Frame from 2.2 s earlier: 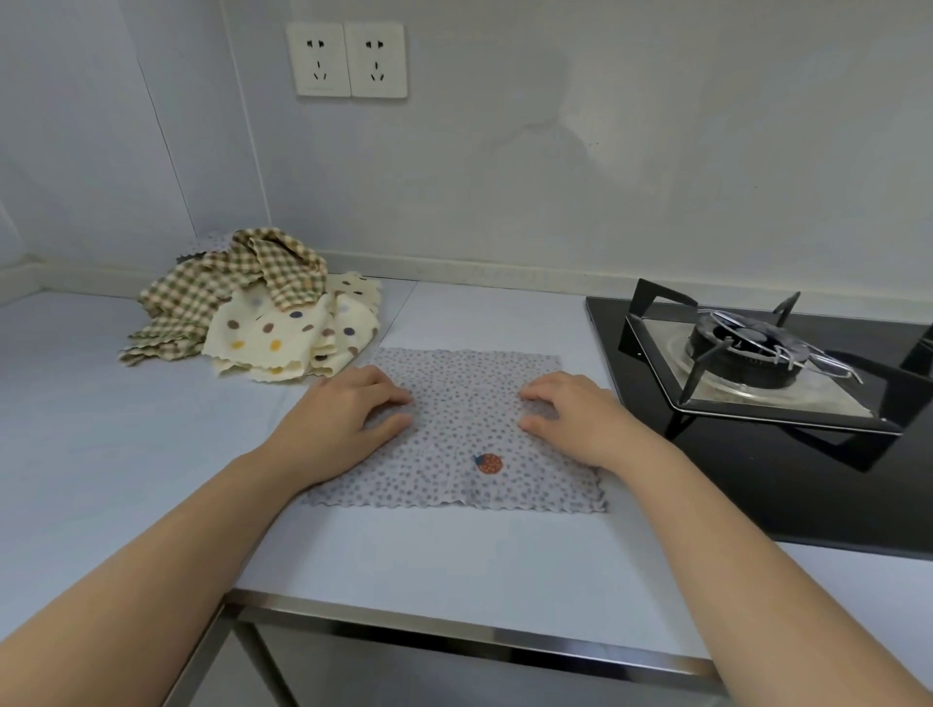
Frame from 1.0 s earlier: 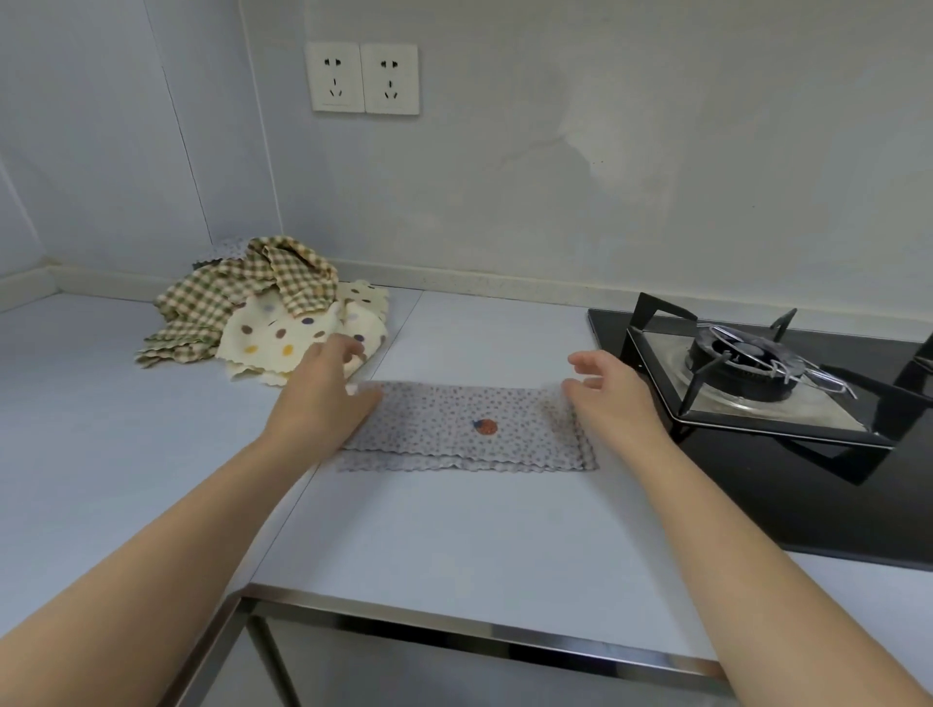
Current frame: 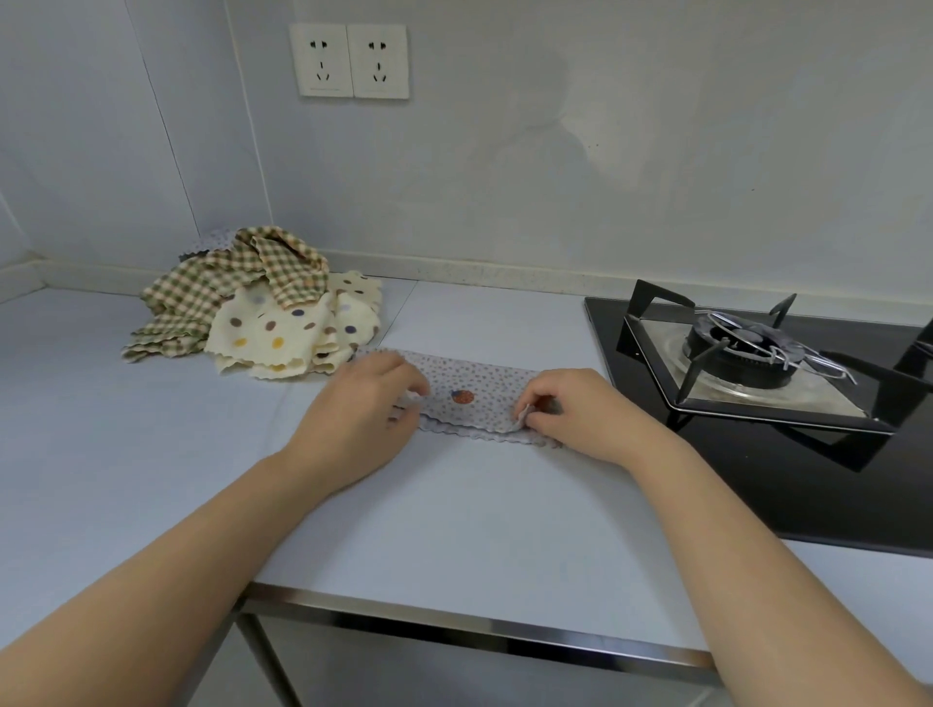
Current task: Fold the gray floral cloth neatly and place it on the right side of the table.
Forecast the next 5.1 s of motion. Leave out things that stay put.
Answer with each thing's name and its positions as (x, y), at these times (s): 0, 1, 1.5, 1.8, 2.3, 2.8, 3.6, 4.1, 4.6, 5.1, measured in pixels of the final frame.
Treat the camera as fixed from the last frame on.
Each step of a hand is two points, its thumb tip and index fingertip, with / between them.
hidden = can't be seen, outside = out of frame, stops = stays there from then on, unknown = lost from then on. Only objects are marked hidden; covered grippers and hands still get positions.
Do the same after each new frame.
gray floral cloth: (466, 398) (467, 404) (473, 409) (481, 415) (484, 405) (487, 406) (492, 415) (489, 422) (497, 395) (489, 371)
left hand: (410, 404)/(420, 391) (455, 394)/(435, 419) (458, 385)/(455, 403) (467, 395)/(464, 381) (475, 385)/(466, 381) (477, 385)/(468, 388) (488, 392)/(477, 386) (476, 398)/(476, 403) (462, 402)/(442, 410) (374, 357)/(365, 369)
right hand: (531, 416)/(515, 421) (496, 381)/(485, 376) (495, 379)/(491, 380) (499, 384)/(493, 384) (500, 373)/(508, 373) (499, 375)/(514, 375) (492, 378)/(501, 373) (487, 381)/(489, 378) (537, 338)/(540, 346) (605, 320)/(584, 322)

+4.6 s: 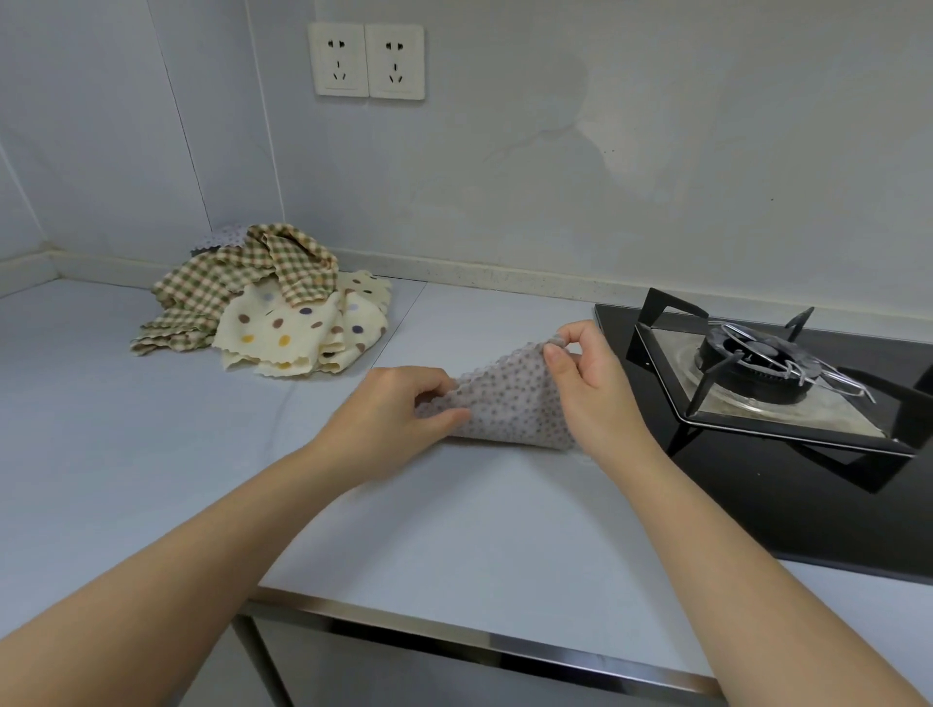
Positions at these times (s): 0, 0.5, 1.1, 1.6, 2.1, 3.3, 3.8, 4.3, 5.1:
gray floral cloth: (503, 402) (495, 377) (476, 382) (469, 430) (464, 434) (472, 398) (466, 420) (463, 444) (452, 451)
left hand: (467, 408)/(446, 415) (379, 359)/(370, 371) (369, 323)/(377, 338) (447, 400)/(442, 358) (435, 408)/(396, 391) (413, 426)/(438, 381) (418, 387)/(408, 413) (431, 413)/(431, 414) (456, 396)/(453, 331)
right hand: (545, 345)/(548, 354) (615, 329)/(593, 330) (601, 329)/(579, 342) (495, 386)/(506, 354) (526, 385)/(517, 381) (492, 406)/(470, 407) (509, 397)/(521, 418) (487, 407)/(499, 404) (477, 407)/(490, 389)

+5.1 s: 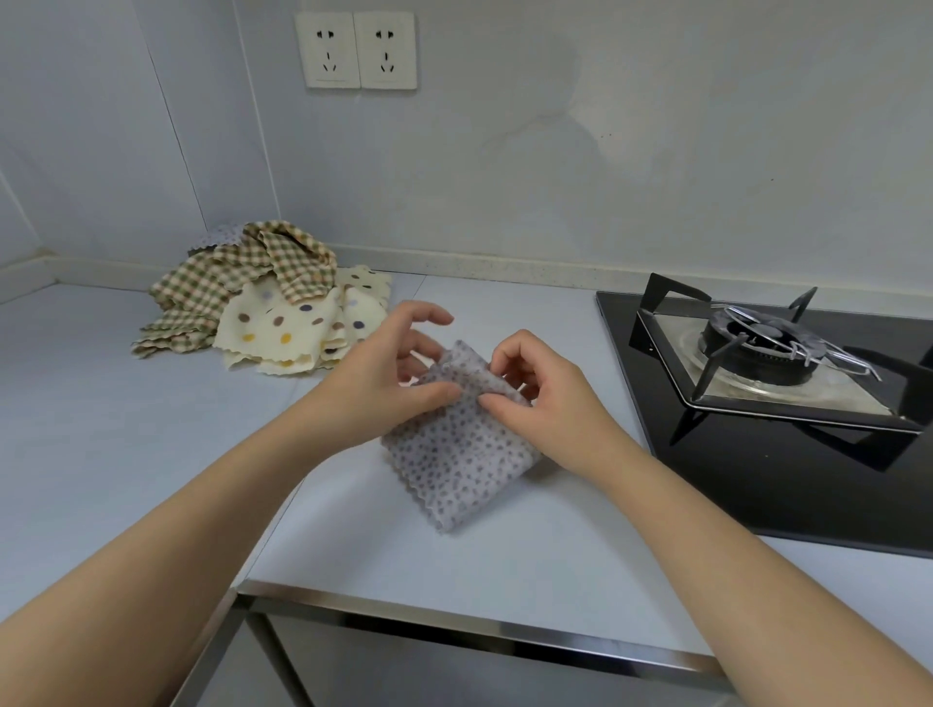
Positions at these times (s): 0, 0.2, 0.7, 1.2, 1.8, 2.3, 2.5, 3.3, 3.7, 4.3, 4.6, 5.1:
gray floral cloth: (459, 443) (463, 441) (455, 439) (435, 402) (477, 402) (459, 399) (500, 397) (502, 378) (493, 401) (490, 426) (490, 438) (490, 454)
left hand: (461, 387)/(456, 323) (467, 388)/(470, 370) (458, 370)/(463, 362) (423, 334)/(407, 332) (452, 366)/(440, 373) (420, 332)/(422, 339) (432, 353)/(430, 348) (454, 392)/(450, 350) (448, 394)/(445, 365) (437, 453)/(432, 452) (419, 450)/(432, 449) (417, 453)/(443, 442)
right hand: (482, 398)/(494, 379) (488, 389)/(494, 382) (477, 393)/(477, 380) (500, 370)/(510, 382) (498, 350)/(493, 346) (488, 376)/(499, 373) (520, 344)/(531, 331) (515, 343)/(531, 321) (498, 372)/(504, 358) (490, 360)/(503, 368) (491, 371)/(492, 385) (486, 380)/(486, 404)

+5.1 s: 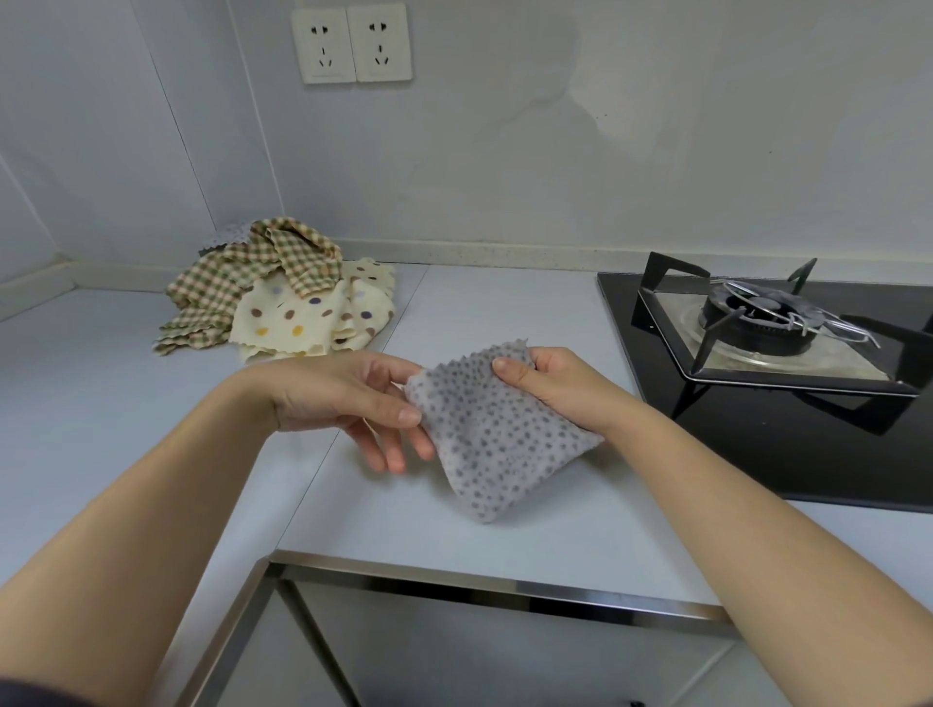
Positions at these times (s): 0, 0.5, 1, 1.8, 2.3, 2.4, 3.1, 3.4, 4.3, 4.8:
gray floral cloth: (496, 429) (482, 442) (480, 430) (495, 365) (492, 358) (492, 353) outside outside outside outside
left hand: (427, 427)/(451, 418) (423, 465)/(423, 464) (434, 459)/(438, 470) (451, 350)/(460, 382) (456, 326)/(435, 381) (453, 316)/(444, 363) (561, 164)/(565, 179) outside/(920, 110) outside outside
right hand: (490, 361)/(491, 383) (493, 395)/(480, 398) (480, 369)/(477, 372) (528, 317)/(521, 327) (527, 320)/(518, 332) (522, 326)/(513, 330) (721, 152)/(685, 121) outside outside outside

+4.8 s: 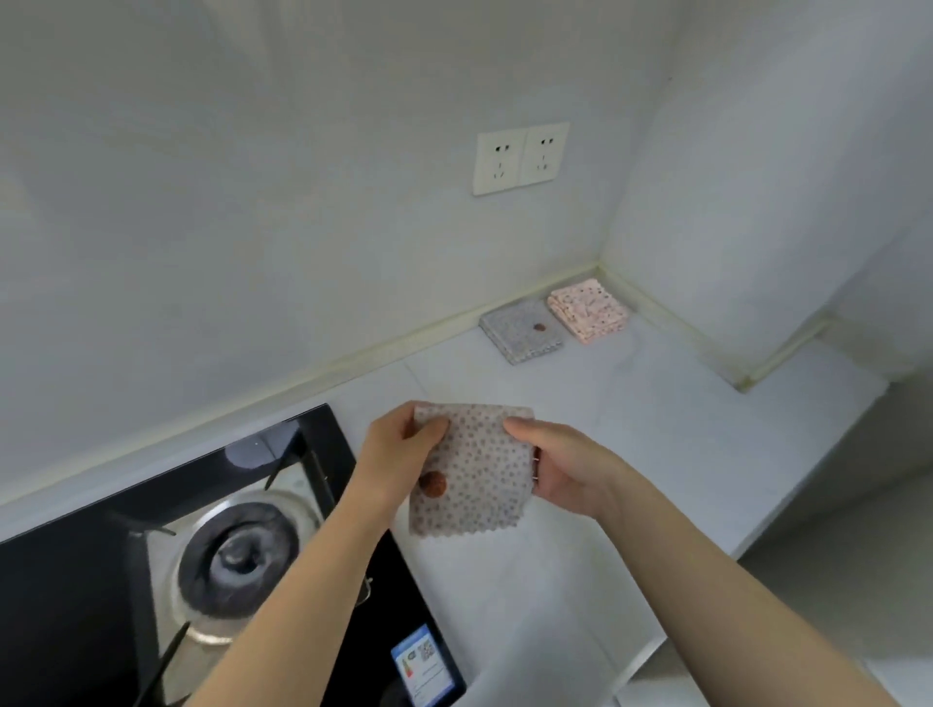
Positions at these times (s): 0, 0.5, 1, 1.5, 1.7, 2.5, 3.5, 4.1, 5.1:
gray floral cloth: (471, 468) (561, 341) (534, 310) (534, 315) (540, 311) (557, 327) hidden hidden hidden
left hand: (442, 419)/(449, 420) (520, 332)/(525, 347) (491, 309)/(491, 328) (496, 318)/(490, 325) (510, 317)/(495, 311) (427, 511)/(409, 476) unknown
right hand: (499, 422)/(484, 429) (555, 326)/(549, 336) (529, 293)/(532, 301) (526, 331)/(531, 313) (533, 315)/(529, 293) (465, 464)/(453, 427) outside unknown

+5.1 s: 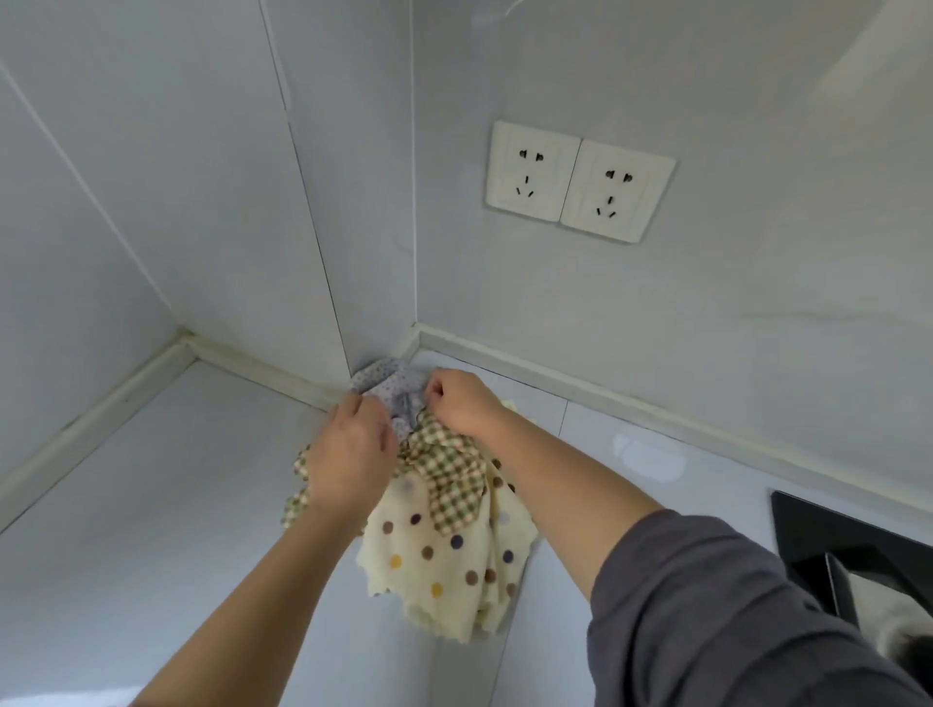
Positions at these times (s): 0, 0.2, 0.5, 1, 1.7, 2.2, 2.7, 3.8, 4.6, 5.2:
gray floral cloth: (391, 391) (400, 393) (471, 399) (681, 536) (691, 642) outside outside outside outside outside
left hand: (383, 426)/(380, 427) (374, 396)/(367, 390) (454, 349)/(447, 363) (662, 454)/(658, 478) (639, 620)/(639, 655) (567, 695)/(530, 627) outside/(591, 671) outside/(587, 690) outside outside
right hand: (434, 390)/(426, 402) (441, 402)/(431, 403) (464, 421)/(476, 356) (653, 537)/(640, 505) (716, 590)/(700, 600) outside outside/(672, 691) outside outside/(670, 682) outside

